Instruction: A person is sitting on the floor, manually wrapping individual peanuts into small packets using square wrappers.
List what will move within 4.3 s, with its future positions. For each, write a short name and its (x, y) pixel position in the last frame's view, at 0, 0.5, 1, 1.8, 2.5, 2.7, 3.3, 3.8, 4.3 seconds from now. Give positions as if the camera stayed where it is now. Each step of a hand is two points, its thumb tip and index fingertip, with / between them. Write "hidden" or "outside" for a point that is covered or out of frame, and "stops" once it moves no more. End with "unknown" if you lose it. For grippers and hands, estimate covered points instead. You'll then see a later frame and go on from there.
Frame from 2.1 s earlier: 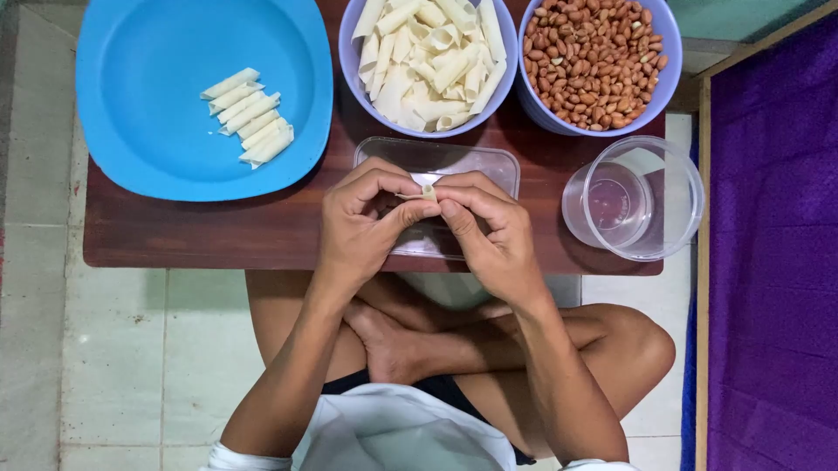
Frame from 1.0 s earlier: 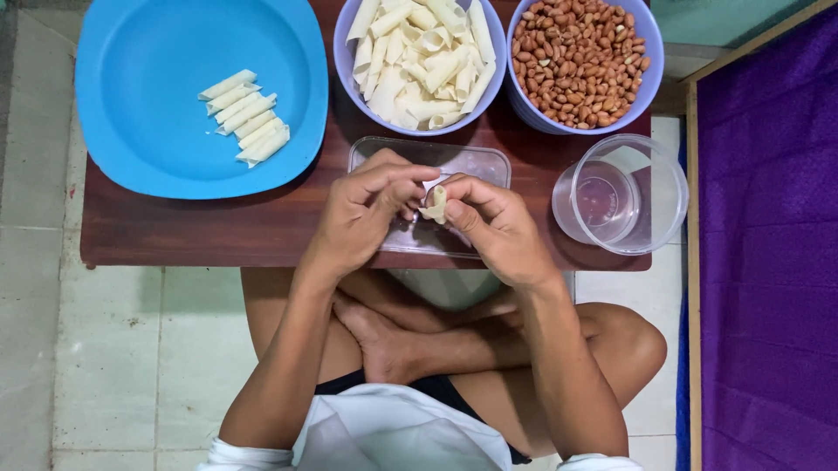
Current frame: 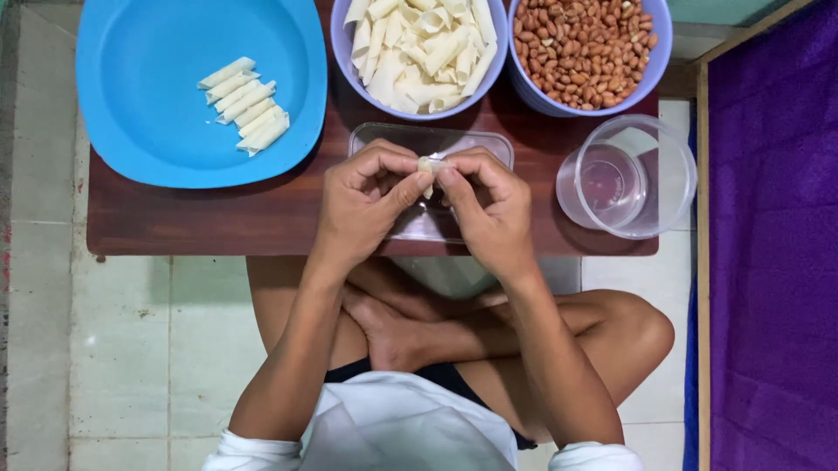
rolled wrapper packet: (427, 174) (513, 191) (538, 218) (498, 225) (447, 226) (417, 219) (397, 187) stops
left hand: (432, 177)/(427, 167) (508, 196)/(505, 190) (536, 223)/(531, 216) (502, 229)/(484, 211) (481, 245)/(464, 214) (446, 227)/(427, 206) (398, 196)/(402, 185) (396, 205)/(396, 188) (395, 200)/(394, 189)
right hand: (443, 167)/(435, 171) (577, 238)/(605, 214) (559, 242)/(565, 216) (517, 234)/(514, 213) (462, 254)/(457, 227) (436, 231)/(424, 214) (408, 191)/(405, 183) (407, 199)/(402, 188) (407, 199)/(406, 173)

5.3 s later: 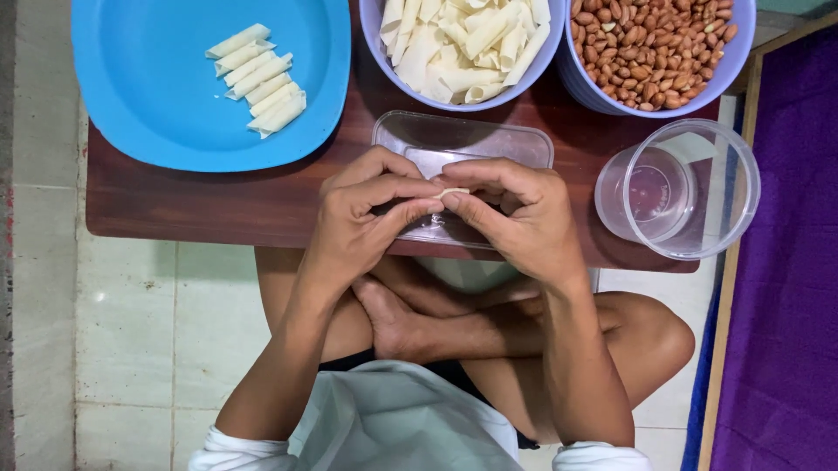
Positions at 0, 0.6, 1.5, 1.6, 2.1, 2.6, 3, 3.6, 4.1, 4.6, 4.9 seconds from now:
rolled wrapper packet: (449, 192) (443, 190) (448, 186) (442, 188) (441, 188) (448, 187) (445, 186) (442, 194) (430, 196) (274, 125) outside
left hand: (437, 204)/(442, 194) (442, 198)/(443, 183) (433, 195)/(437, 188) (434, 196)/(438, 189) (434, 196)/(435, 189) (434, 195)/(436, 188) (430, 196)/(432, 188) (440, 206)/(438, 173) (432, 204)/(437, 190) (285, 132)/(287, 121) outside
right hand: (452, 202)/(449, 175) (453, 198)/(456, 162) (453, 194)/(454, 167) (451, 191)/(449, 181) (461, 186)/(455, 178) (452, 198)/(459, 169) (467, 185)/(464, 175) (445, 201)/(447, 183) (445, 199)/(444, 191) (306, 130)/(282, 118) outside

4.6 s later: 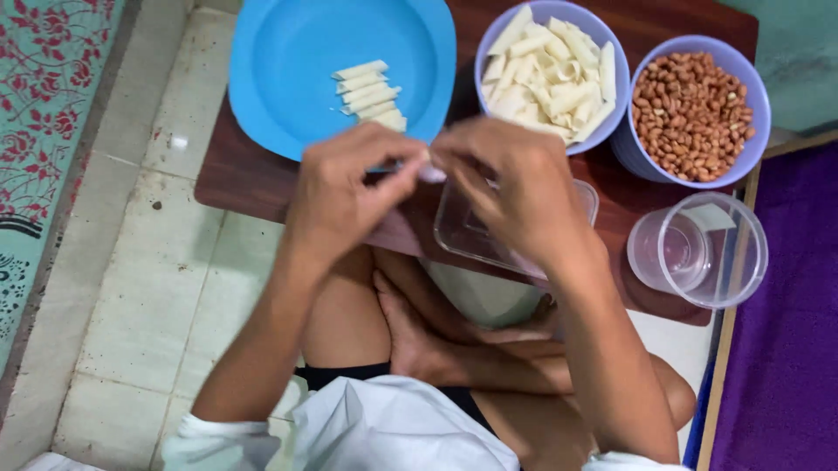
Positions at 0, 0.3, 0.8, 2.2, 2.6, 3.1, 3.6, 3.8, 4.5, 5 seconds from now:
rolled wrapper packet: (427, 157) (348, 32) (349, 46) hidden (370, 60) stops
left hand: (420, 163)/(426, 155) (341, 41)/(341, 31) (342, 53)/(340, 44) (436, 48)/(437, 47) (498, 76)/(500, 48) (532, 140)/(521, 145) (543, 202)/(539, 184) (535, 210)/(538, 183) (515, 200)/(523, 198) (522, 227)/(515, 159)
right hand: (445, 165)/(433, 153) (369, 39)/(357, 25) (376, 33)/(356, 40) (597, 108)/(570, 72) (599, 132)/(593, 102) (553, 170)/(596, 120) (535, 224)/(557, 186) (553, 218)/(563, 187) (547, 220)/(544, 210) (542, 225)/(565, 192)

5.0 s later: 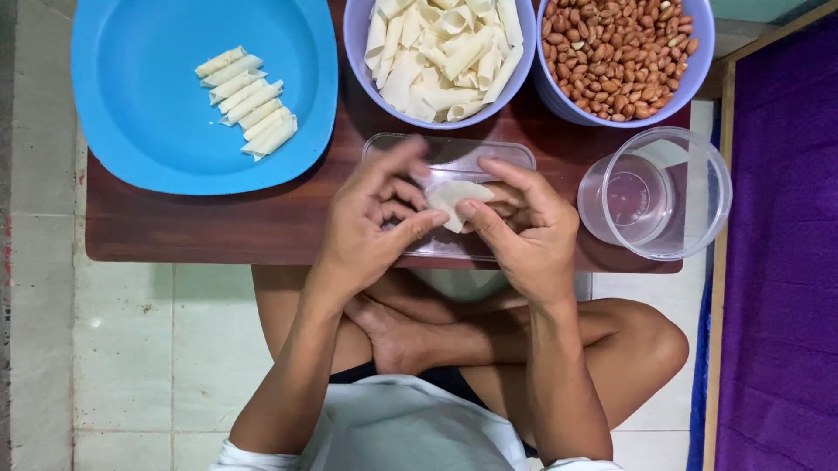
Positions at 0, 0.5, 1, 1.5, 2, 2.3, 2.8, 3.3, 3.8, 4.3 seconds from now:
flat square wrapper: (457, 203) (433, 210) (442, 213) (446, 213) (440, 219) (441, 221) (439, 228) (439, 209) (441, 193) (444, 197)
left hand: (445, 215)/(420, 142) (444, 219)/(432, 173) (427, 204)/(443, 197) (430, 205)/(445, 203) (423, 203)/(437, 194) (430, 208)/(443, 199) (430, 202)/(446, 200) (433, 204)/(436, 195) (433, 215)/(438, 202) (441, 225)/(444, 213)
right hand: (469, 207)/(486, 165) (456, 216)/(452, 202) (459, 213)/(454, 198) (463, 206)/(451, 196) (461, 213)/(455, 198) (458, 205)/(460, 191) (462, 217)/(458, 207) (459, 209)/(463, 175) (450, 219)/(448, 209) (456, 220)/(455, 213)

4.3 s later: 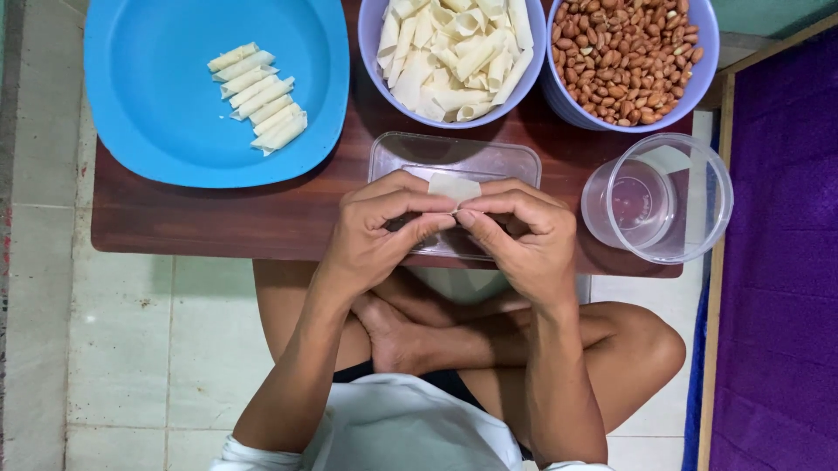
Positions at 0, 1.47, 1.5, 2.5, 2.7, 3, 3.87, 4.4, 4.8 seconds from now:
flat square wrapper: (453, 191) (445, 211) (444, 213) (447, 204) (449, 205) (439, 202) (445, 203) (449, 201) (472, 202)
left hand: (450, 218)/(453, 206) (439, 206)/(435, 157) (439, 205)/(434, 154) (448, 191)/(456, 181) (448, 196)/(455, 190) (447, 199)/(449, 194) (449, 197)/(460, 197) (453, 202)/(459, 192) (451, 200)/(458, 189)
right hand: (465, 214)/(464, 207) (461, 212)/(461, 191) (461, 215)/(460, 198) (463, 199)/(459, 195) (468, 196)/(473, 186) (466, 199)/(469, 190) (463, 200)/(470, 184) (470, 196)/(478, 181) (473, 203)/(481, 170)

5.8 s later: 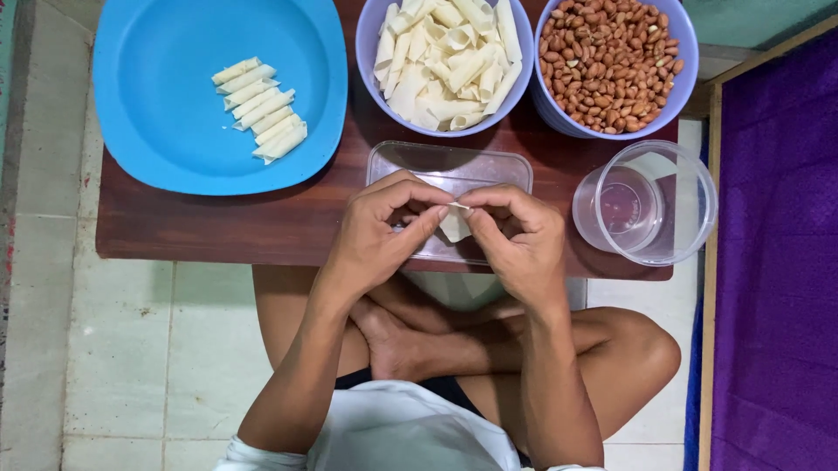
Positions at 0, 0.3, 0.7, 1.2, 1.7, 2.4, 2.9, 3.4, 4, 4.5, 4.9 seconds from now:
flat square wrapper: (454, 222) (452, 219) (453, 213) (453, 200) (452, 207) (452, 205) stops
left hand: (444, 212)/(451, 201) (442, 206)/(452, 200) (444, 212)/(452, 197) (438, 203)/(448, 187) (443, 209)/(450, 207) (440, 201)/(451, 202) (438, 205)/(442, 185) (413, 179)/(424, 162) (467, 192)/(478, 177) (603, 14)/outside (592, 28)/outside
right hand: (466, 209)/(461, 201) (468, 212)/(460, 199) (462, 211)/(461, 200) (466, 202)/(472, 179) (461, 210)/(462, 199) (466, 206)/(463, 201) (491, 204)/(468, 198) (479, 194)/(474, 177) (542, 213)/(538, 198) (587, 86)/(595, 32) (635, 90)/(626, 66)

